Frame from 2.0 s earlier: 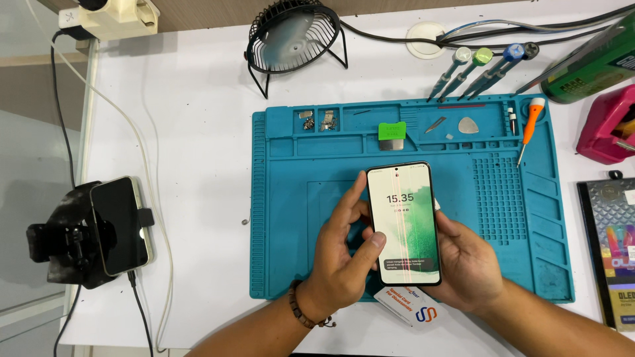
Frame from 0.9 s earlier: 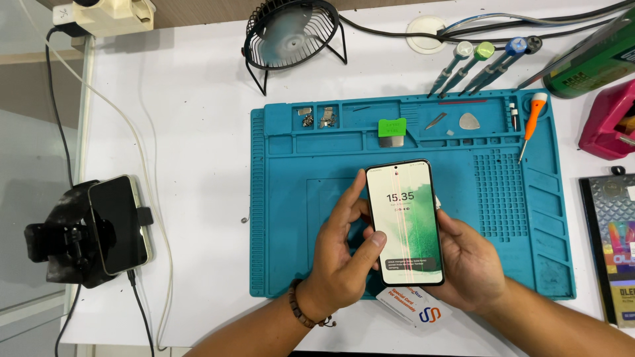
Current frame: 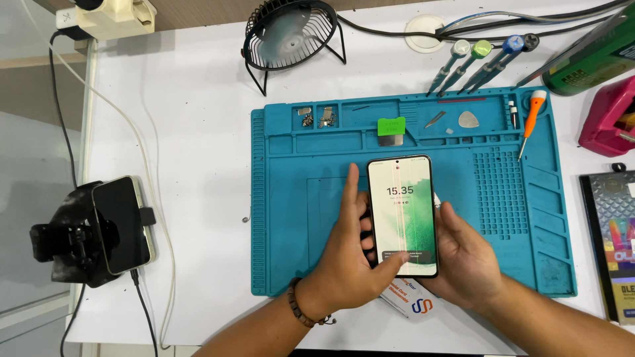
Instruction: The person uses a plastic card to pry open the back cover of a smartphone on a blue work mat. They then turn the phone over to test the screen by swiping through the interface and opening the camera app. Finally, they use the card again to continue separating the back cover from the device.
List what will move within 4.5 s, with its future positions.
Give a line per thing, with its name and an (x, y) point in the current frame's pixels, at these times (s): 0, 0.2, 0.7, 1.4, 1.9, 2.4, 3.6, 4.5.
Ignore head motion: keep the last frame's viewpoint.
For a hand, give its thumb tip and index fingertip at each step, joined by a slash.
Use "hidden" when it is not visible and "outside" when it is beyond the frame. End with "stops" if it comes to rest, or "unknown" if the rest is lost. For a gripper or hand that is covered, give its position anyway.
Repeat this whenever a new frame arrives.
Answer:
black smartphone with lines on its screen: (403, 217) (393, 230) (395, 224) (397, 223) (397, 225) (393, 225) (394, 224) (400, 226)
left hand: (408, 259)/(352, 173) (373, 218)/(356, 176) (373, 225)/(353, 172) (374, 228)/(351, 172) (381, 232)/(356, 172) (374, 228)/(354, 170) (375, 231)/(355, 171) (381, 236)/(361, 173)
right hand: (443, 209)/(390, 200) (436, 222)/(386, 214) (422, 234)/(392, 201) (416, 240)/(396, 209) (393, 255)/(393, 208) (407, 263)/(393, 201) (417, 243)/(400, 199) (394, 255)/(402, 203)

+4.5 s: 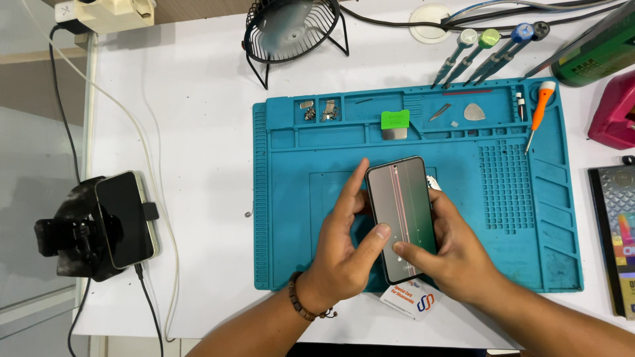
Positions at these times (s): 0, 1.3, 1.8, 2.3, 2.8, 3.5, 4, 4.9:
left hand: (385, 230)/(365, 167) (374, 218)/(355, 162) (378, 221)/(358, 163) (377, 220)/(356, 165) (386, 229)/(362, 165) (380, 225)/(357, 165) stops
right hand: (398, 250)/(406, 197) (431, 225)/(399, 187) (421, 237)/(404, 191) (417, 252)/(400, 191) (406, 241)/(398, 196) (409, 260)/(396, 192) (422, 256)/(397, 193) (412, 252)/(402, 196)

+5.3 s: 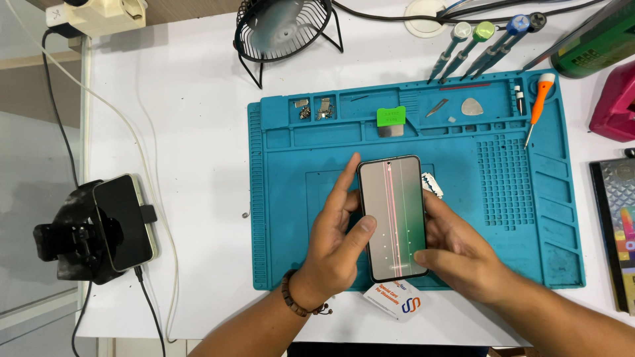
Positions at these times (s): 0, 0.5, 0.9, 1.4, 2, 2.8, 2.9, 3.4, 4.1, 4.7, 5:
black smartphone with lines on its screen: (393, 218) (392, 214) (391, 214) (396, 216) (401, 218) (405, 218) (404, 218) (404, 218) (404, 217) (413, 207) (416, 207)
white plastic card with orange and blue logo: (395, 300) (398, 298) (399, 298) (406, 297) (408, 299) (416, 298) (416, 298) (417, 297) (417, 297) (419, 290) (420, 291)
left hand: (370, 222)/(354, 164) (365, 219)/(347, 163) (366, 220)/(347, 163) (369, 224)/(348, 165) (374, 228)/(355, 167) (383, 232)/(356, 166) (382, 232)/(356, 166) (385, 233)/(355, 166) (387, 236)/(355, 166) (419, 273)/(368, 172) (411, 267)/(374, 173)
right hand: (417, 262)/(397, 193) (431, 229)/(397, 191) (441, 212)/(393, 185) (443, 208)/(398, 194) (438, 209)/(387, 209) (440, 213)/(391, 206) (439, 212)/(388, 208) (441, 212)/(391, 209) (438, 212)/(390, 210) (452, 203)/(398, 194) (457, 201)/(400, 194)

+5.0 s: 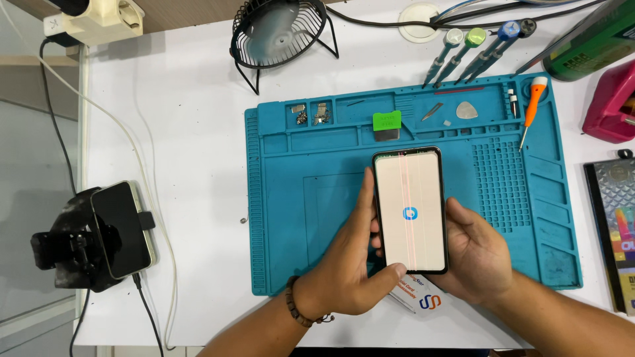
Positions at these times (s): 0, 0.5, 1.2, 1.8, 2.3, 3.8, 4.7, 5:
black smartphone with lines on its screen: (411, 211) (397, 227) (402, 226) (399, 225) (400, 226) (393, 236) (400, 227) (391, 237)
white plastic card with orange and blue logo: (417, 296) (409, 307) (415, 307) (414, 306) (414, 307) (413, 310) (414, 305) (409, 313)
left hand: (407, 271)/(369, 178) (372, 196)/(370, 176) (377, 215)/(368, 161) (378, 217)/(364, 161) (380, 221)/(362, 161) (371, 194)/(364, 189) (390, 228)/(371, 174) (385, 208)/(365, 192)
right hand: (451, 205)/(396, 198) (435, 218)/(373, 227) (436, 219)/(382, 226) (433, 218)/(383, 215) (434, 219)/(384, 214) (430, 226)/(368, 241) (439, 217)/(389, 211) (426, 227)/(374, 225)

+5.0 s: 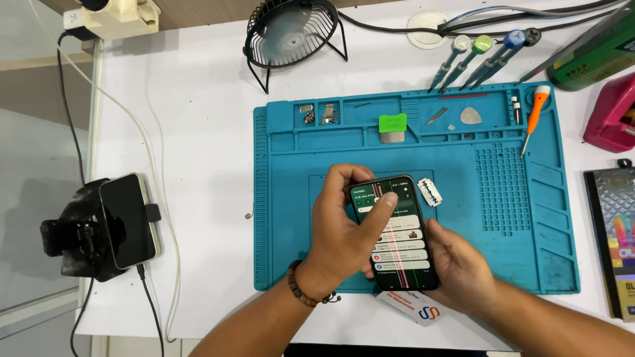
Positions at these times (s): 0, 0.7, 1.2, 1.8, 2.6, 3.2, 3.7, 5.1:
black smartphone with lines on its screen: (395, 233) (403, 225) (406, 221) (409, 216) (401, 226) (388, 238) (400, 225) (393, 238)
left hand: (391, 204)/(371, 188) (398, 243)/(383, 172) (390, 234)/(361, 155) (403, 247)/(370, 158) (400, 218)/(384, 164) (378, 199)/(376, 185) (379, 212)/(365, 162) (379, 190)/(379, 194)
right hand: (430, 225)/(378, 222) (441, 215)/(386, 214) (443, 212)/(389, 213) (447, 209)/(389, 212) (444, 215)/(389, 207) (433, 224)/(366, 236) (442, 214)/(380, 211) (426, 230)/(379, 233)

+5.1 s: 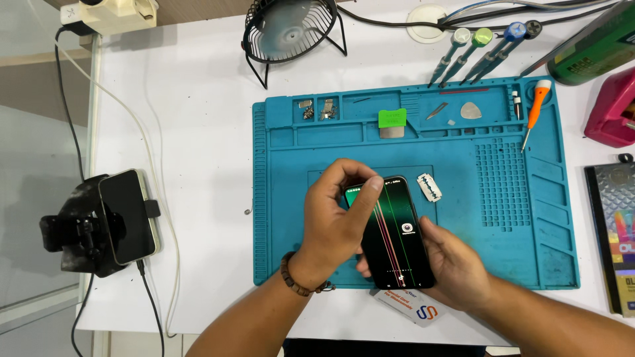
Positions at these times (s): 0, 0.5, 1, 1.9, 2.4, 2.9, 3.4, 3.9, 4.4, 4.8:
black smartphone with lines on its screen: (391, 233) (399, 222) (401, 221) (392, 229) (408, 211) (400, 219) (399, 219) (400, 218) (402, 216) (420, 200)
white plastic card with orange and blue logo: (409, 306) (411, 299) (410, 298) (410, 304) (412, 288) (410, 297) (410, 297) (411, 296) (415, 295) (446, 263)
left hand: (377, 184)/(377, 188) (402, 227)/(389, 167) (409, 250)/(390, 167) (377, 199)/(379, 176) (400, 230)/(371, 158) (391, 211)/(371, 172) (380, 209)/(369, 172) (389, 217)/(372, 167) (388, 215)/(371, 164) (360, 212)/(375, 161)
right hand: (425, 226)/(377, 228) (436, 213)/(386, 209) (436, 212)/(382, 209) (429, 220)/(373, 228) (444, 204)/(390, 199) (437, 213)/(388, 212) (438, 213)/(384, 216) (440, 211)/(387, 208) (439, 215)/(388, 211) (435, 262)/(431, 172)

